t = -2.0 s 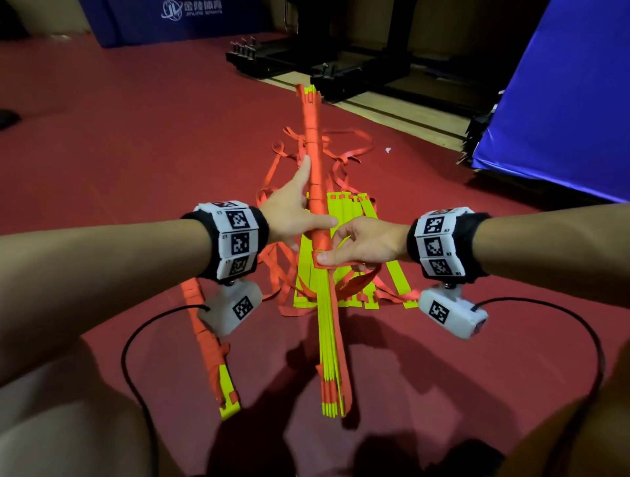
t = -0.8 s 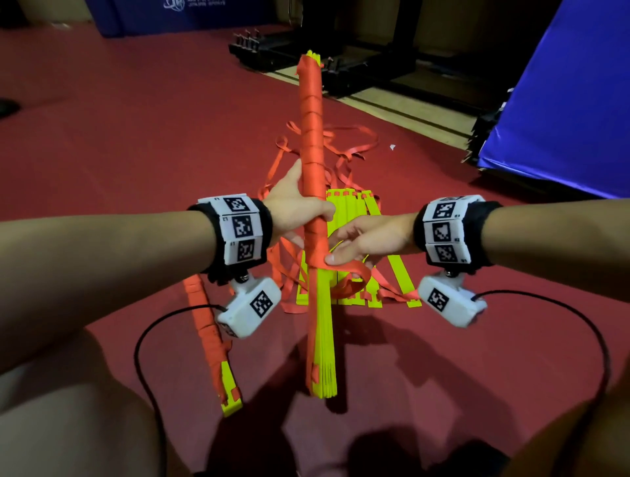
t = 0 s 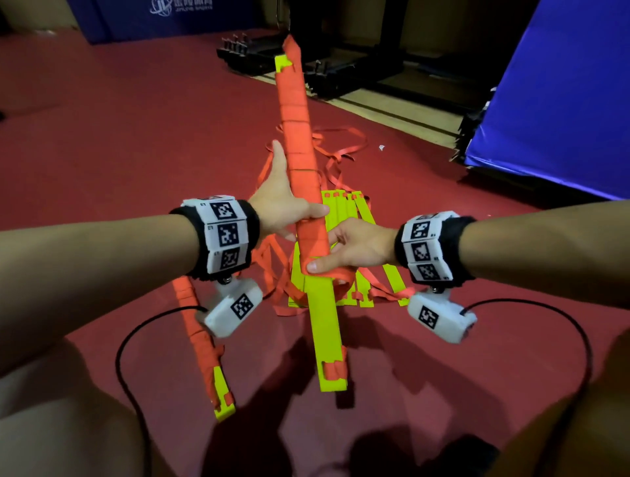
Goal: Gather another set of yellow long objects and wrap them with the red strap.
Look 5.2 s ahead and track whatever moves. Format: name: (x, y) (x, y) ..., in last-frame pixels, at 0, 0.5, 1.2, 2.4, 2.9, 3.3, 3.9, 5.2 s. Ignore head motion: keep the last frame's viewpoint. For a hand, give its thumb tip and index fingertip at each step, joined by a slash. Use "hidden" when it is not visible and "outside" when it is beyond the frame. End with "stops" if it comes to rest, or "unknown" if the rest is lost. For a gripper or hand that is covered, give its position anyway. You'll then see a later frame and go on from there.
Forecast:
bundle of yellow slats wrapped in red: (309, 216) (302, 223) (305, 226) (301, 215) (297, 211) (296, 218) (298, 215) (299, 201)
red strap: (325, 271) (320, 275) (324, 266) (317, 263) (319, 254) (303, 242) (306, 245) (323, 250)
left hand: (327, 210)/(272, 143) (317, 224)/(290, 149) (315, 215)/(286, 151) (309, 207)/(290, 135) (308, 202)/(286, 133) (304, 198)/(278, 139) (306, 205)/(287, 142) (302, 209)/(264, 144)
right hand: (308, 267)/(329, 270) (316, 271)/(321, 266) (311, 258)/(319, 245) (311, 261)/(316, 244) (316, 247)/(321, 251) (300, 236)/(333, 237) (306, 240)/(321, 240) (318, 248)/(317, 233)

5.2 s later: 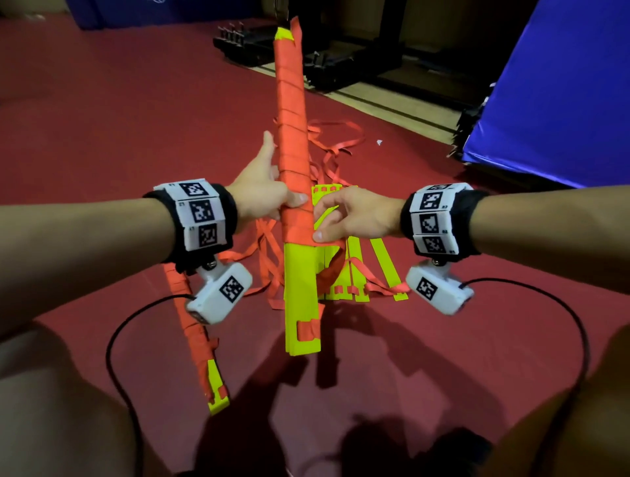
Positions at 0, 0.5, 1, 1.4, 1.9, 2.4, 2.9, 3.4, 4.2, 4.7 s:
bundle of yellow slats wrapped in red: (296, 192) (302, 195) (278, 225) (326, 261) (338, 281) (319, 314) (321, 334) (319, 328) (305, 325) (302, 328)
red strap: (320, 243) (317, 258) (291, 284) (333, 335) (337, 319) (325, 344) (328, 361) (329, 356) (315, 360) (316, 367)
left hand: (299, 201)/(260, 133) (330, 211)/(303, 174) (295, 233)/(273, 209) (336, 275)/(327, 250) (339, 290)/(324, 265) (321, 321)/(314, 302) (324, 343)/(324, 330) (333, 339)/(313, 328) (319, 336)/(311, 316) (314, 333)/(311, 335)
right hand: (315, 240)/(314, 225) (318, 258)/(325, 245) (288, 277)/(297, 291) (322, 325)/(326, 323) (331, 312)/(361, 313) (327, 347)/(332, 337) (326, 360)/(332, 359) (331, 362)/(329, 352) (317, 360)/(317, 361) (306, 361)/(313, 364)

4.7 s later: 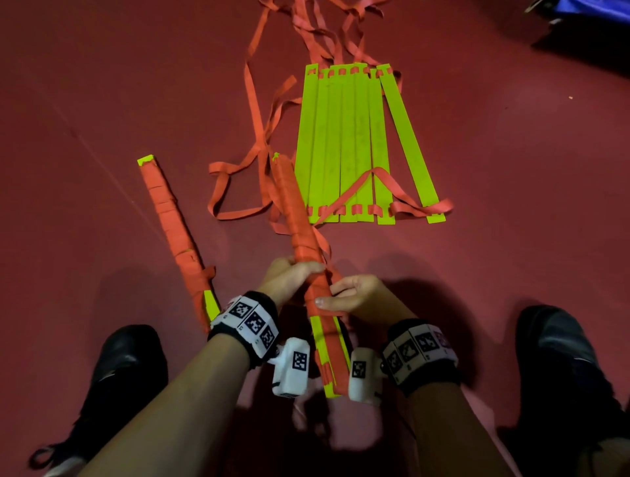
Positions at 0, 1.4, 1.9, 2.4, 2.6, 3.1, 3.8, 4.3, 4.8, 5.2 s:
bundle of yellow slats wrapped in red: (308, 261) (313, 241) (314, 241) (313, 242) (313, 240) (310, 240) (310, 224) (311, 218) (323, 228) (315, 234)
red strap: (325, 307) (341, 282) (339, 281) (331, 282) (332, 285) (331, 282) (336, 260) (346, 250) (343, 267) (332, 280)
left hand: (324, 266)/(320, 268) (342, 253)/(324, 252) (328, 261)/(324, 252) (330, 274)/(326, 244) (329, 266)/(326, 249) (330, 262)/(320, 241) (325, 257)/(321, 228) (329, 247)/(323, 222) (336, 264)/(333, 232) (327, 255)/(325, 246)
right hand: (311, 303)/(322, 301) (337, 293)/(337, 273) (346, 289)/(334, 271) (333, 276)/(333, 279) (332, 280)/(341, 284) (332, 273)/(335, 284) (337, 322)/(349, 285) (360, 324)/(364, 283) (349, 268)/(347, 255) (334, 281)/(339, 282)

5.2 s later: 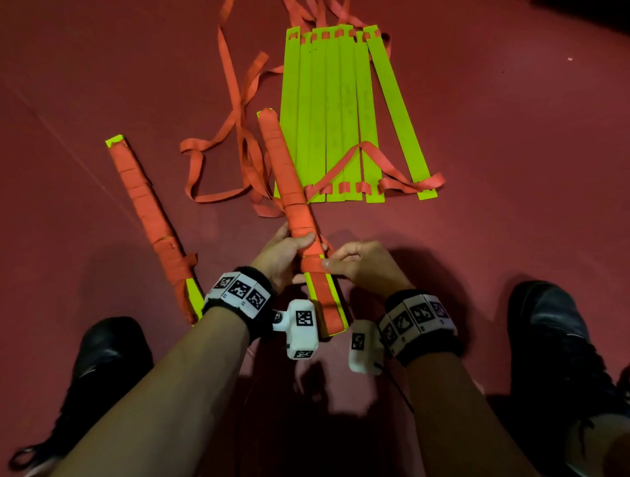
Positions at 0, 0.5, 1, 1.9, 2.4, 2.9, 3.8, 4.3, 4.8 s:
bundle of yellow slats wrapped in red: (300, 216) (296, 219) (293, 220) (293, 219) (292, 222) (298, 221) (283, 213) (287, 202) (287, 205)
red strap: (319, 264) (316, 267) (318, 269) (316, 273) (316, 270) (318, 274) (306, 266) (309, 250) (316, 269)
left hand: (313, 237)/(312, 228) (305, 253)/(307, 241) (318, 234)/(289, 223) (299, 235)/(291, 223) (316, 241)/(298, 227) (313, 235)/(314, 231) (307, 239)/(304, 229) (303, 212)/(314, 208) (314, 240)/(288, 210)
right hand: (322, 265)/(327, 266) (321, 264)/(325, 268) (320, 267)/(319, 270) (320, 272)/(319, 264) (320, 270)/(322, 273) (319, 273)/(322, 279) (313, 269)/(310, 262) (311, 248)/(308, 262) (316, 266)/(313, 265)

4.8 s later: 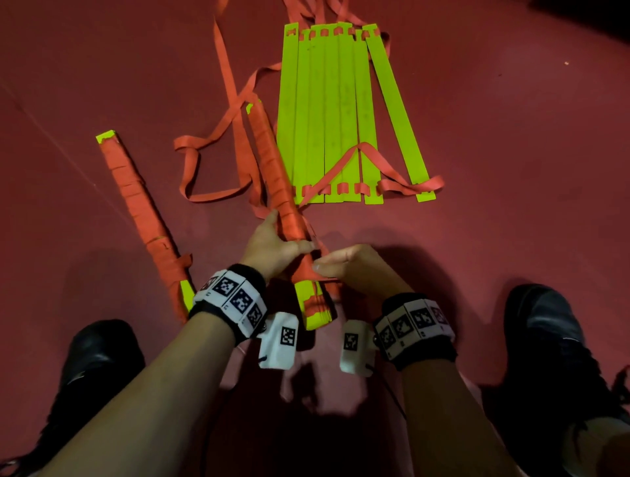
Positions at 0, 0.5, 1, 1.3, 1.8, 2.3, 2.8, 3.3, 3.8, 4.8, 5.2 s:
left hand: (313, 242)/(286, 211) (311, 233)/(286, 202) (307, 240)/(299, 225) (298, 234)/(291, 220) (315, 249)/(300, 233) (315, 248)/(304, 232) (317, 247)/(304, 230) (313, 253)/(300, 236) (313, 253)/(302, 236) (310, 259)/(307, 247) (315, 253)/(311, 255)
right hand: (315, 269)/(312, 268) (315, 261)/(321, 276) (318, 267)/(325, 263) (325, 276)/(322, 264) (328, 282)/(324, 277) (338, 279)/(342, 277) (334, 275)/(337, 276) (324, 277)/(323, 275) (315, 276)/(314, 274) stops

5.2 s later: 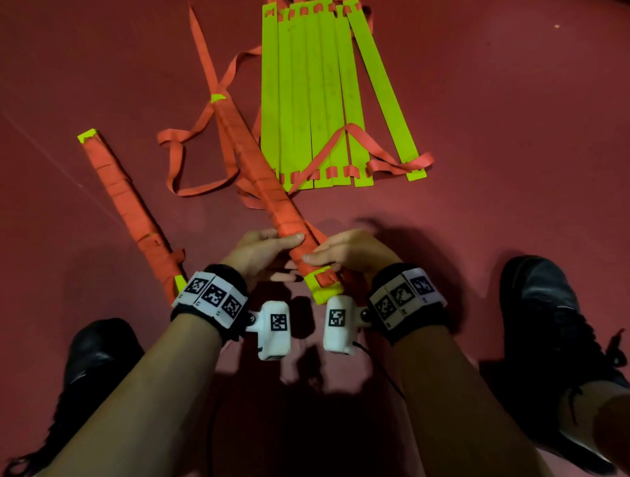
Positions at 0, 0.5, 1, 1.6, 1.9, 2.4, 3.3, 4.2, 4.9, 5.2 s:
bundle of yellow slats wrapped in red: (274, 195) (266, 196) (266, 199) (270, 196) (272, 193) (265, 194) (253, 196) (247, 198) stops
red strap: (311, 262) (312, 263) (313, 268) (320, 264) (322, 257) (311, 260) (302, 273) (294, 268) (292, 273) (292, 274)
left hand: (306, 239)/(302, 241) (291, 244)/(297, 242) (288, 244)/(296, 243) (307, 272)/(304, 237) (298, 276)/(304, 227) (304, 229)/(306, 231) (286, 242)/(277, 221) (267, 245)/(271, 224) (269, 243)/(282, 230) (268, 246)/(285, 234)
right hand: (301, 262)/(308, 262) (314, 263)/(321, 268) (321, 263)/(332, 273) (322, 257)/(335, 267) (326, 249)/(334, 256) (322, 260)/(317, 259) (296, 265)/(314, 279) (293, 286)/(296, 271) (298, 269)/(300, 271) (297, 272)/(302, 270)

